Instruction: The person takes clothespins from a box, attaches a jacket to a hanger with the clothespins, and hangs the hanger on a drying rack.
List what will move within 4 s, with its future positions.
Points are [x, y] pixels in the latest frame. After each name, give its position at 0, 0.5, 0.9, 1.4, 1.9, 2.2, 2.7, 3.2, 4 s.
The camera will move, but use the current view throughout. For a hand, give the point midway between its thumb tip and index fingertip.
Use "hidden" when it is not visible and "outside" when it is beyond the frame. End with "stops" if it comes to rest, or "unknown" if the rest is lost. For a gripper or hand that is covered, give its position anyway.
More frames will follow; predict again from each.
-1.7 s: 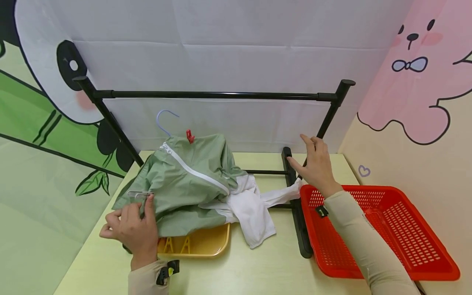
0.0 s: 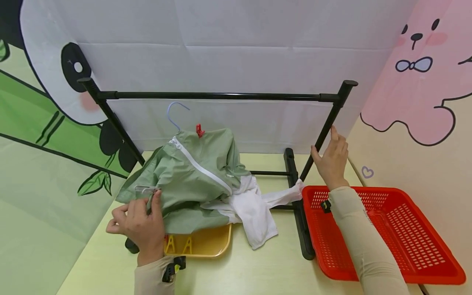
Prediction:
green and white jacket clipped to a blue hanger: [196, 175] [195, 172] [195, 167] [197, 163] [198, 159] [200, 159] stops
left hand: [148, 198] [145, 195] [146, 189] [148, 182] [150, 174] [153, 171] [156, 167] stops

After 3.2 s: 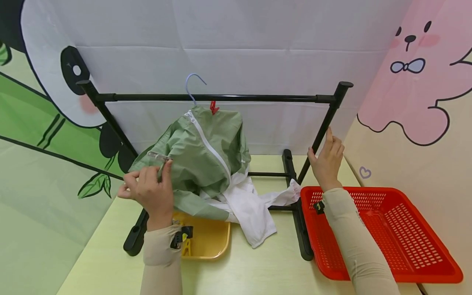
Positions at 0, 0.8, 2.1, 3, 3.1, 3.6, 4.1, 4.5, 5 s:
left hand: [158, 167] [159, 167] [161, 168] [162, 171] [162, 171] [163, 173] [163, 175] stops

